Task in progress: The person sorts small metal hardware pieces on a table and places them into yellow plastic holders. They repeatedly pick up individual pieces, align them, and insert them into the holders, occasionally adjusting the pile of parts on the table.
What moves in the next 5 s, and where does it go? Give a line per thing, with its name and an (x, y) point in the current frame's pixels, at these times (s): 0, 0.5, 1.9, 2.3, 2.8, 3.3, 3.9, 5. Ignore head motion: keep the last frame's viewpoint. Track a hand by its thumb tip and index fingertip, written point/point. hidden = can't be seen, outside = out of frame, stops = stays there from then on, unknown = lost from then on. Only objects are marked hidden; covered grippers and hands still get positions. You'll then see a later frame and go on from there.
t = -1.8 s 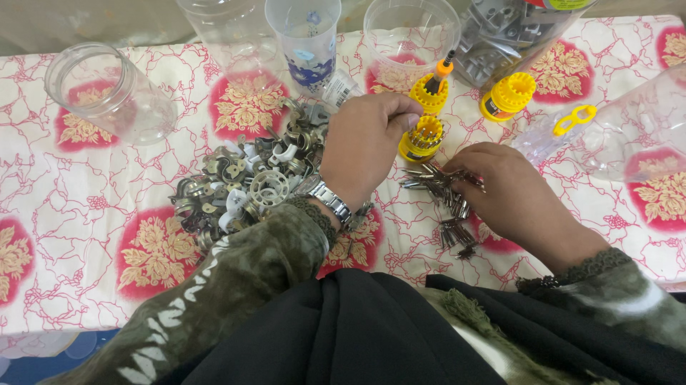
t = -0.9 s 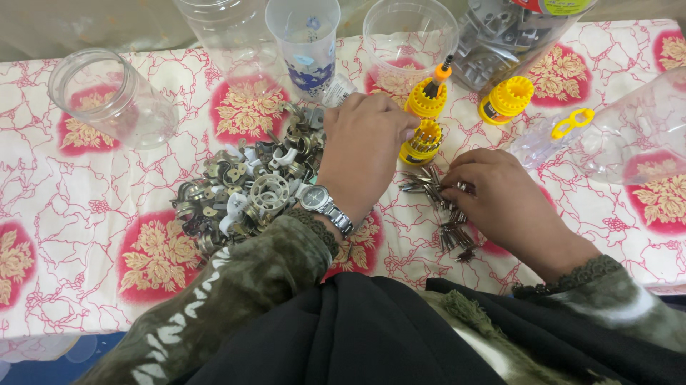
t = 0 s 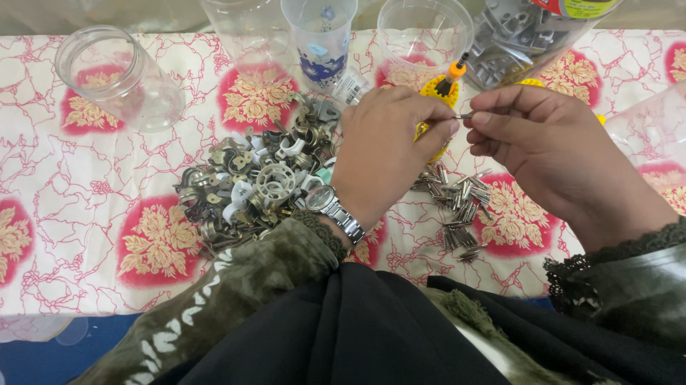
small metal screwdriver bit: (462, 117) (473, 107) hidden hidden hidden hidden hidden hidden
small metal screwdriver bit: hidden hidden hidden (451, 170) (450, 134) hidden hidden hidden
left hand: (451, 130)/(445, 121) (442, 109)/(447, 102) (421, 193)/(419, 183) (421, 191)/(418, 181) (417, 182)/(417, 180) (410, 190)/(413, 180) (412, 149)/(403, 145) (433, 118)/(430, 114)
right hand: (488, 114)/(477, 103) (475, 122)/(470, 91) (438, 207)/(436, 184) (461, 175)/(459, 165) (468, 133)/(465, 125) (525, 160)/(521, 149) (528, 176)/(538, 178) (472, 180)/(466, 174)

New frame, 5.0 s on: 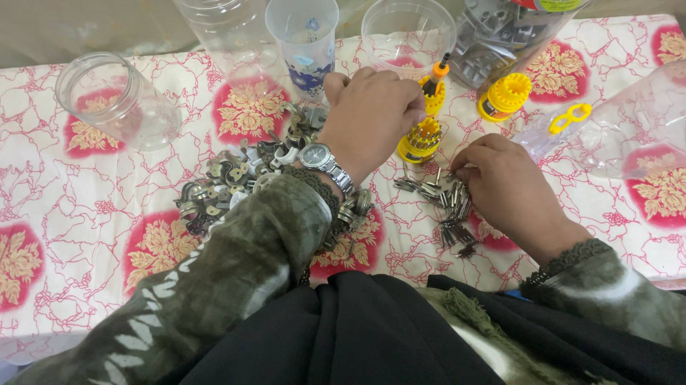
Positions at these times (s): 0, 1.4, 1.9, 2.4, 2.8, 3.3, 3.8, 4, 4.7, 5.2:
yellow screwdriver bit holder: (421, 141) (421, 141) (417, 132) (416, 132) (415, 131) (407, 135) stops
small metal screwdriver bit: (451, 175) (450, 89) (420, 113) (418, 118) hidden hidden hidden hidden hidden hidden
small metal screwdriver bit: hidden hidden hidden hidden hidden (428, 161) (437, 123) (433, 127) (417, 112) hidden
left hand: (418, 116)/(415, 112) (396, 103)/(397, 85) (428, 151)/(405, 115) (423, 153)/(406, 119) (410, 145)/(412, 99) (389, 152)/(389, 145) (410, 166)/(392, 156) (406, 167)/(391, 160) (399, 167)/(392, 165) (416, 154)/(412, 151)
right hand: (463, 174)/(457, 169) (446, 103)/(448, 90) (430, 109)/(431, 97) (433, 117)/(427, 105) (453, 125)/(448, 109) (438, 164)/(438, 157) (447, 129)/(443, 111) (448, 128)/(445, 117) (441, 132)/(428, 103) (434, 155)/(433, 149)

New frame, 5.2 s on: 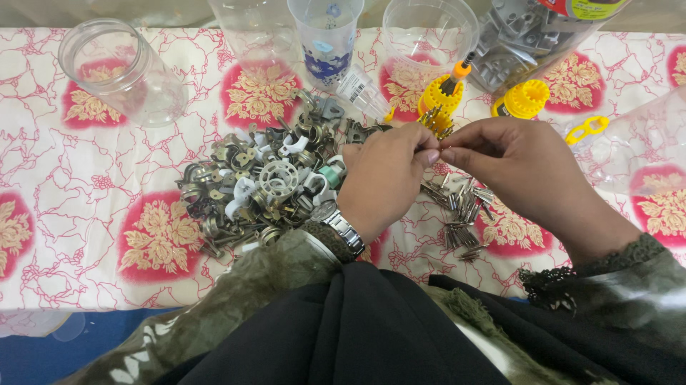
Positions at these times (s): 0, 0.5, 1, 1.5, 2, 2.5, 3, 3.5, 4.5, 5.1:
small metal screwdriver bit: (439, 150) (450, 127) (453, 129) (448, 130) hidden hidden hidden hidden hidden hidden
left hand: (434, 155)/(429, 152) (401, 178)/(404, 176) (401, 177)/(404, 173) (397, 176)/(400, 173) (424, 161)/(420, 145) (428, 161)/(423, 140) (436, 155)/(424, 94) (432, 152)/(427, 109) (441, 154)/(419, 113) (432, 200)/(424, 174)
right hand: (451, 157)/(450, 152) (465, 125)/(466, 118) (470, 124)/(467, 119) (456, 130)/(457, 123) (455, 170)/(450, 154) (452, 172)/(459, 164) (467, 107)/(463, 102) (458, 106)/(457, 100) (461, 191)/(466, 170) (455, 191)/(454, 180)

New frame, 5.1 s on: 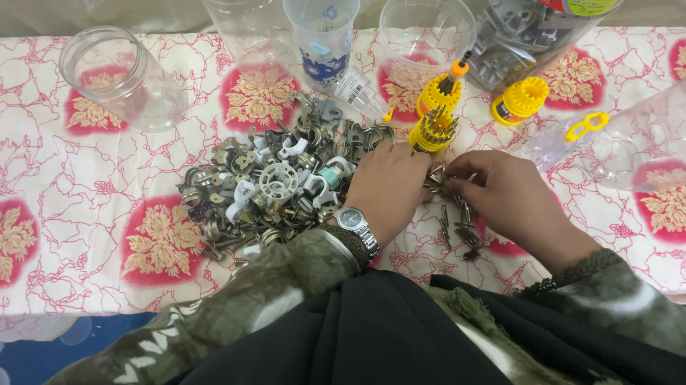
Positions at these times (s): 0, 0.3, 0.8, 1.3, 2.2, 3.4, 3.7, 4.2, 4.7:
yellow screwdriver bit holder: (432, 134) (432, 134) (432, 134) (432, 134) (432, 134) (444, 132) (444, 132) (446, 129) (440, 135)
small metal screwdriver bit: (445, 178) (474, 149) (481, 117) (483, 112) (478, 107) (482, 125) (481, 129) (483, 121) (480, 122)
left hand: (429, 198)/(421, 172) (417, 181)/(417, 179) (431, 168)/(424, 157) (436, 170)/(434, 163) (437, 162)/(425, 152) (457, 166)/(447, 156) (454, 165)/(443, 155) (461, 169)/(451, 159) (450, 167)/(443, 156)
right hand: (453, 188)/(451, 177) (480, 156)/(475, 150) (496, 111)/(488, 102) (491, 115)/(488, 98) (490, 111)/(483, 98) (495, 121)/(486, 111) (492, 124)/(484, 113) (495, 120)/(489, 107) (494, 116)/(494, 99)

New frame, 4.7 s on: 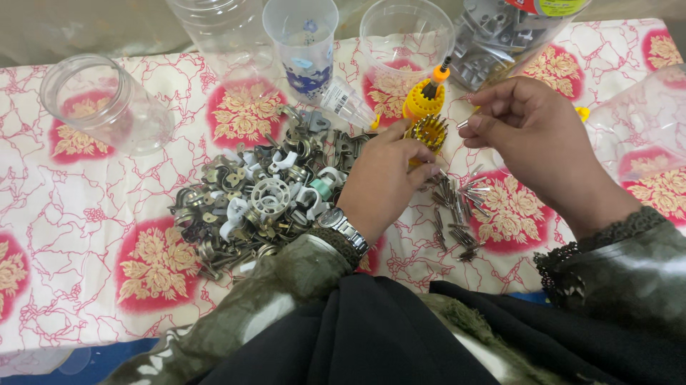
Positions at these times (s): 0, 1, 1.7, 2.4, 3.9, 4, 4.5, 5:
clear plastic cover with yellow loop: hidden hidden hidden hidden (553, 130) (553, 130) (524, 145) (507, 94)
small metal screwdriver bit: (463, 124) (444, 128) hidden hidden hidden hidden hidden hidden
small metal screwdriver bit: (441, 171) hidden (406, 145) (402, 150) (425, 134) (427, 129) hidden hidden
left hand: (437, 170)/(429, 160) (426, 171)/(420, 165) (416, 152)/(410, 141) (424, 151)/(420, 147) (399, 155)/(403, 138) (401, 155)/(403, 137) (426, 165)/(409, 119) (431, 162)/(413, 114)
right hand: (476, 118)/(474, 101) (452, 130)/(464, 112) (460, 130)/(472, 109) (460, 152)/(454, 147) (454, 138)/(435, 127) (453, 147)/(443, 124) (529, 153)/(526, 123) (528, 89)/(533, 45)

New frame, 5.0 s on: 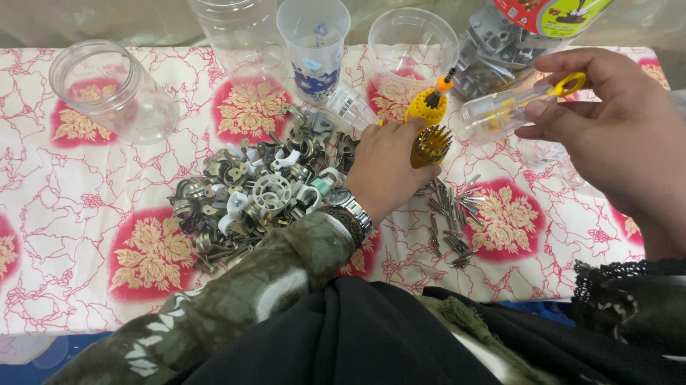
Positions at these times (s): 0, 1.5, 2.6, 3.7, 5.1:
clear plastic cover with yellow loop: (514, 109) (446, 127) (448, 134) (447, 127) (447, 138)
left hand: (435, 170)/(420, 123) (436, 170)/(429, 130) (431, 175)/(423, 138) (428, 169)/(419, 137) (414, 161)/(420, 136)
right hand: (534, 106)/(540, 65) (456, 131)/(447, 108) (450, 153)/(430, 122) (430, 158)/(475, 51) (417, 155)/(457, 125)

